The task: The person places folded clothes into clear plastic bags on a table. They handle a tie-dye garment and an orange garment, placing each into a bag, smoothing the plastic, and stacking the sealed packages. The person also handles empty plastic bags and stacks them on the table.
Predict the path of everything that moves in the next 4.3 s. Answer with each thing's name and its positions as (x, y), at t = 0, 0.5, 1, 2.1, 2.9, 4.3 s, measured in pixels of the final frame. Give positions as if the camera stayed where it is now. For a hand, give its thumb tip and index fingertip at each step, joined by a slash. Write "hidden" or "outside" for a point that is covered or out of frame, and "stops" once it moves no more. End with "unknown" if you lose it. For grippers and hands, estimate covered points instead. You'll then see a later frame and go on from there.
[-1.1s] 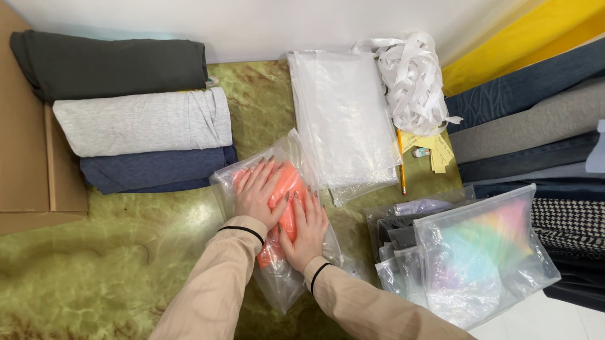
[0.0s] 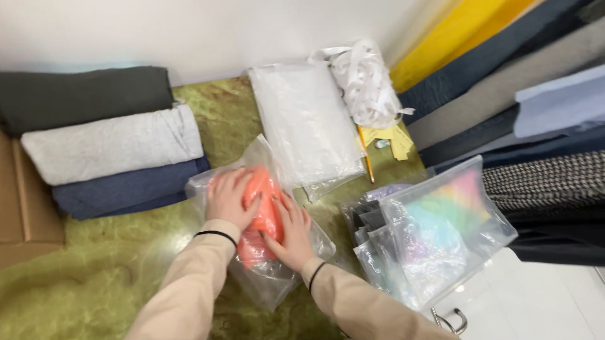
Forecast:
orange garment in clear plastic bag: (260, 219) (261, 221) (261, 249) (369, 135) (396, 163) (390, 160)
left hand: (260, 197)/(253, 174) (250, 171)/(232, 171) (226, 225)/(212, 237) (333, 143)/(327, 138) (321, 180)/(320, 177) (234, 248)/(214, 230)
right hand: (260, 234)/(270, 199) (311, 287)/(334, 265) (320, 262)/(320, 269) (443, 114)/(441, 113) (423, 129)/(438, 107) (303, 175)/(304, 175)

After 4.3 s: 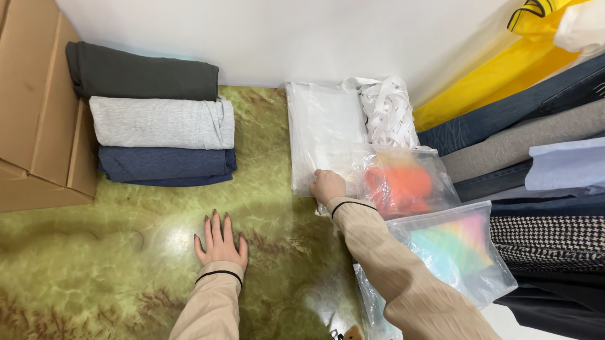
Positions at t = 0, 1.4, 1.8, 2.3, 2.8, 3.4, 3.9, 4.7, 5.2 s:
empty clear zip bag: hidden (266, 184) (261, 230) (259, 215) (270, 249) (213, 254) (200, 254) (217, 251) (217, 256)
left hand: (241, 237)/(227, 216) (220, 196)/(231, 205) (241, 216)/(239, 219) (253, 231)/(254, 233) (204, 248)/(207, 248) (186, 282)/(190, 292) (185, 283)/(194, 273) (203, 288)/(208, 282) (172, 271)/(157, 256)
right hand: (318, 184)/(318, 184) (253, 249)/(258, 255) (293, 240)/(281, 236) (289, 225)/(284, 231) (343, 189)/(345, 201) (263, 241)/(273, 226) (194, 316)/(199, 295) (215, 271)/(222, 270) (242, 250)/(256, 271)

